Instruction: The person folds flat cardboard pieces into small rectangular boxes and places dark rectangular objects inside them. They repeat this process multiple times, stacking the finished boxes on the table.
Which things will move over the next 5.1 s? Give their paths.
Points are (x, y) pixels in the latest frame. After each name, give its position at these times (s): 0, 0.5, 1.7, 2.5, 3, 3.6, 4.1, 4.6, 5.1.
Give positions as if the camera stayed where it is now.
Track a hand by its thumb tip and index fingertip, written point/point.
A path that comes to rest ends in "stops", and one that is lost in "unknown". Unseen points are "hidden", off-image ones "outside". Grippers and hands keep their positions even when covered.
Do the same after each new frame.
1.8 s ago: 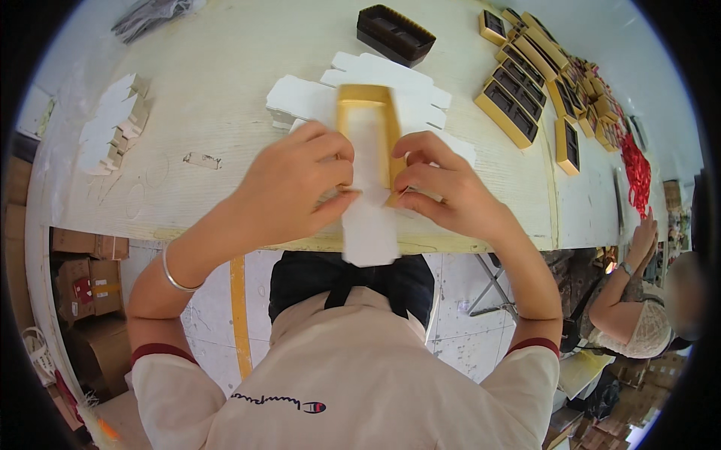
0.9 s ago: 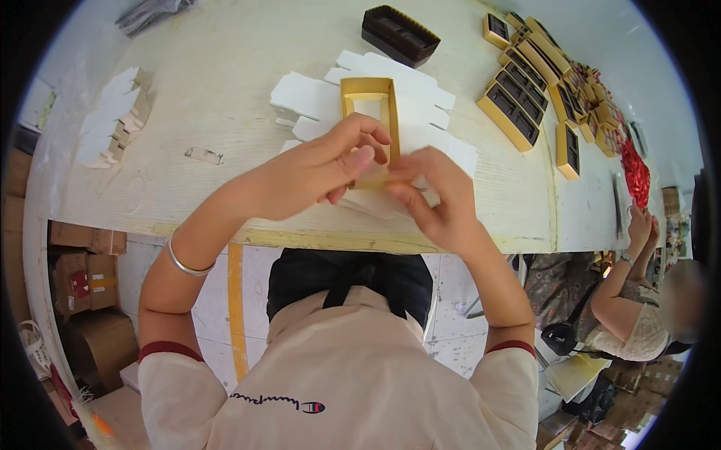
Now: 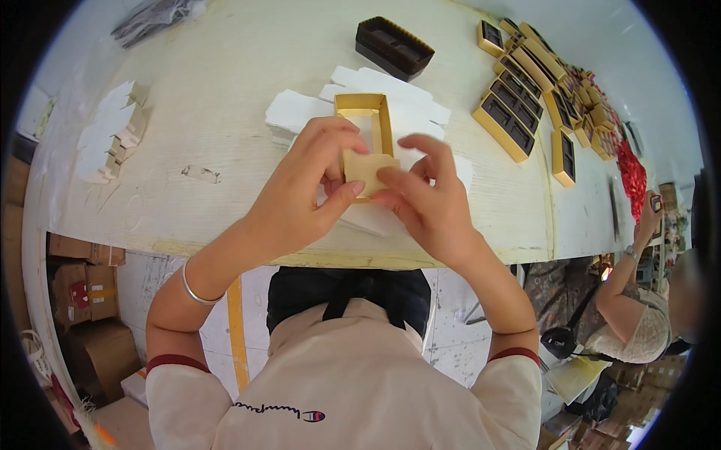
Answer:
gold cardboard box: (364, 144) (363, 142) (366, 175) (386, 177) (387, 173) (388, 194) (376, 180) (369, 182) (376, 181)
dark plastic insert tray: (395, 40) (395, 40) (395, 40) (393, 41) (395, 21) (405, 175) (384, 169) stops
left hand: (355, 185)/(360, 158) (359, 201)/(354, 192) (336, 209)/(337, 137) (336, 203)/(346, 137) (338, 200)/(348, 133) (338, 193)/(374, 122) (342, 192)/(381, 125) (361, 200)/(401, 138) (357, 190)/(398, 137)
right hand: (381, 196)/(383, 175) (383, 209)/(374, 196) (351, 143)/(343, 129) (406, 62)/(411, 56) (416, 33)/(427, 37) (439, 130)/(436, 152) (436, 202)/(429, 177) (419, 210)/(415, 171) (412, 210)/(411, 172)

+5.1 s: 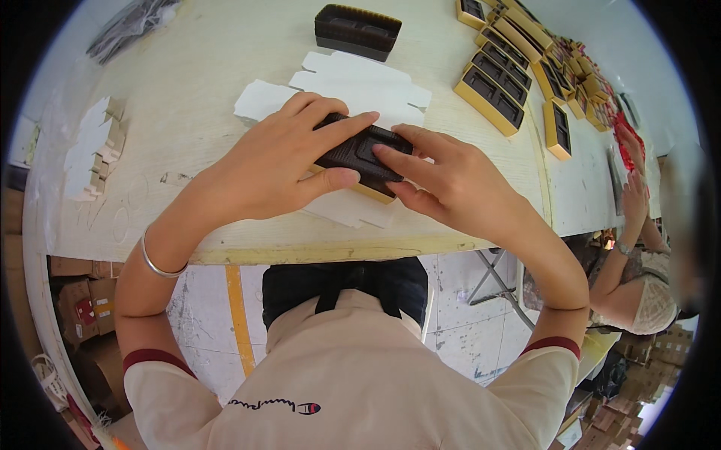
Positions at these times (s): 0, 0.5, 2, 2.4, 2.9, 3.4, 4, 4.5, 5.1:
gold cardboard box: (358, 166) (352, 158) (499, 39) stops
dark plastic insert tray: (360, 155) (355, 153) (502, 36) stops
gold cardboard box: hidden hidden (350, 129) (350, 129) (343, 131) (325, 126) (345, 131) (333, 134) (335, 133)
stack of flat white cardboard blanks: (351, 107) (351, 107) (351, 107) (351, 107) (345, 132) (326, 128) (343, 133) (336, 131) (326, 132)
left hand: (330, 180)/(368, 120) (338, 189)/(360, 111) (298, 212)/(305, 151) (309, 220)/(309, 173) (300, 222)/(267, 160) (291, 205)/(260, 165) (327, 218)/(280, 171) (295, 232)/(252, 170) (325, 217)/(325, 208)
right hand: (389, 196)/(384, 156) (373, 202)/(367, 161) (455, 150)/(456, 129) (455, 154)/(457, 133) (400, 199)/(411, 151) (342, 205)/(349, 172) (378, 218)/(378, 183) (361, 223)/(359, 198) (395, 122)/(395, 83)

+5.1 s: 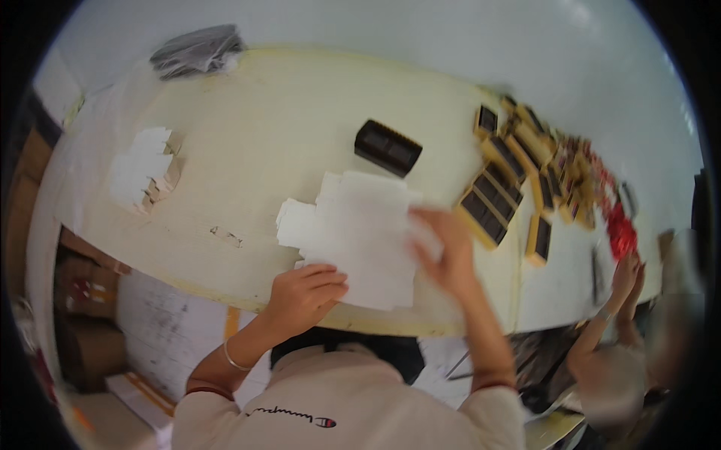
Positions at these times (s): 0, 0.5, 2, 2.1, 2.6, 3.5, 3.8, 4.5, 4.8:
gold cardboard box: (360, 240) (370, 235) (377, 224) (373, 229) (364, 267) (368, 230) (370, 231) (371, 240) (361, 255)
stack of flat white cardboard blanks: (355, 242) (373, 259) stops
left hand: (341, 295)/(342, 290) (340, 282)/(347, 278) (362, 241)/(357, 203) (365, 265)/(347, 200) (357, 236)/(387, 189) (354, 266)/(354, 257) (350, 250)/(351, 242) (347, 237)/(357, 231) (331, 287)/(344, 276)
right hand: (403, 239)/(409, 212) (401, 157)/(400, 156) (402, 241)/(401, 239) (398, 264)/(398, 251) (405, 306)/(397, 293) (395, 263)/(391, 252) (393, 254)/(386, 250) (368, 291)/(363, 276) (376, 296)/(377, 285)

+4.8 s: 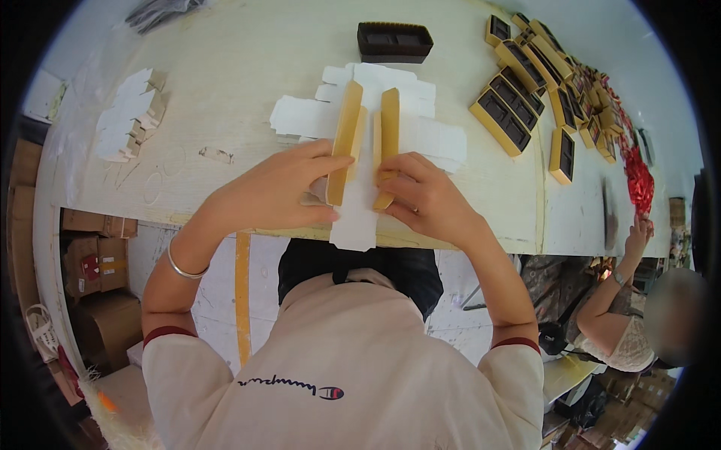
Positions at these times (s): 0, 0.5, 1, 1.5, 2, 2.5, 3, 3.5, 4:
gold cardboard box: (364, 152) (366, 142) (361, 140) (355, 130) (353, 132) (351, 128) (355, 126) (367, 155) (361, 137)
left hand: (332, 194)/(345, 179) (362, 194)/(364, 186) (363, 198)/(361, 186) (363, 183)/(362, 157) (359, 178)/(356, 174) (356, 162)/(363, 144) (353, 178)/(349, 169) (337, 201)/(334, 183) (347, 179)/(355, 174)
right hand: (385, 203)/(385, 189) (374, 197)/(368, 167) (395, 225)/(380, 182) (384, 175)/(369, 147) (392, 220)/(371, 194) (367, 158)/(378, 137) (376, 184)/(372, 175) (401, 188)/(395, 165) (419, 196)/(396, 166)

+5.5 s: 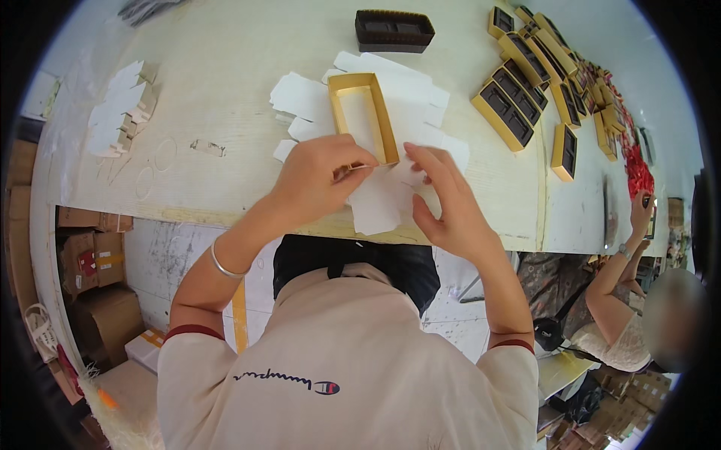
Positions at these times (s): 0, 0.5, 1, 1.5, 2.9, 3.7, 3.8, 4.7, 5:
gold cardboard box: (363, 121) (360, 126) (361, 131) (362, 130) (367, 134) (383, 156) (382, 157) (377, 166) (378, 159)
dark plastic insert tray: (394, 25) (394, 25) (394, 25) (394, 25) (391, 27) (411, 152) (406, 149) (382, 154) (383, 150)
left hand: (364, 168)/(366, 162) (360, 183)/(365, 172) (358, 180)/(353, 177) (351, 177)/(363, 145) (339, 171)/(336, 103) (356, 182)/(363, 108) (354, 179)/(362, 113) (345, 183)/(365, 120) (366, 181)/(375, 117)
right hand: (417, 202)/(400, 155) (401, 200)/(381, 172) (385, 232)/(374, 202) (381, 176)/(389, 157) (407, 41)/(411, 39) (396, 144)/(400, 130) (390, 143)/(394, 124) (433, 187)/(421, 147) (425, 190)/(414, 156)

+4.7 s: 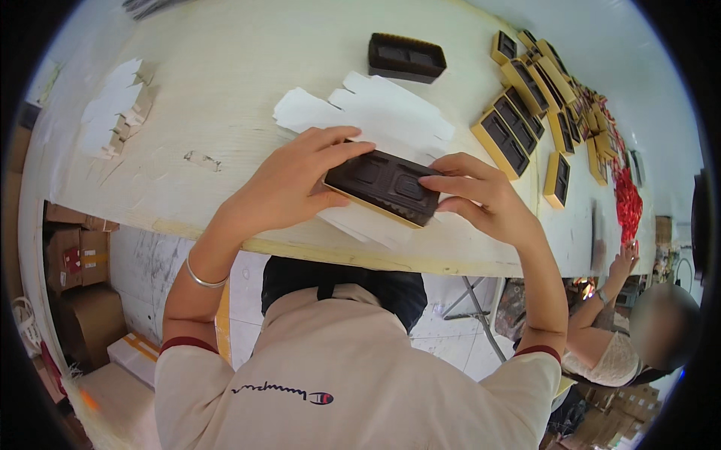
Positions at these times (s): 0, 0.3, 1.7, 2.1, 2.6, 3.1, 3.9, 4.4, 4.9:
gold cardboard box: (377, 195) (378, 187) (364, 184) (444, 180) (537, 126) stops
dark plastic insert tray: (383, 183) (384, 179) (368, 181) (451, 174) (540, 122) stops
white and gold cardboard blank: hidden hidden (383, 135) (383, 135) (366, 159) (369, 171) (375, 156) (374, 155) (378, 139)
left hand: (342, 208)/(367, 146) (364, 207)/(377, 142) (357, 233)/(384, 149) (366, 218)/(381, 113) (323, 221)/(352, 154) (337, 218)/(333, 141) (359, 187)/(362, 170) (354, 184)/(355, 179) (404, 208)/(382, 108)
right hand: (432, 218)/(422, 177) (423, 219)/(415, 186) (383, 254)/(392, 192) (454, 228)/(472, 192) (448, 202)/(461, 150) (416, 227)/(411, 191) (410, 199)/(408, 182) (412, 202)/(406, 186) (428, 185)/(428, 144)

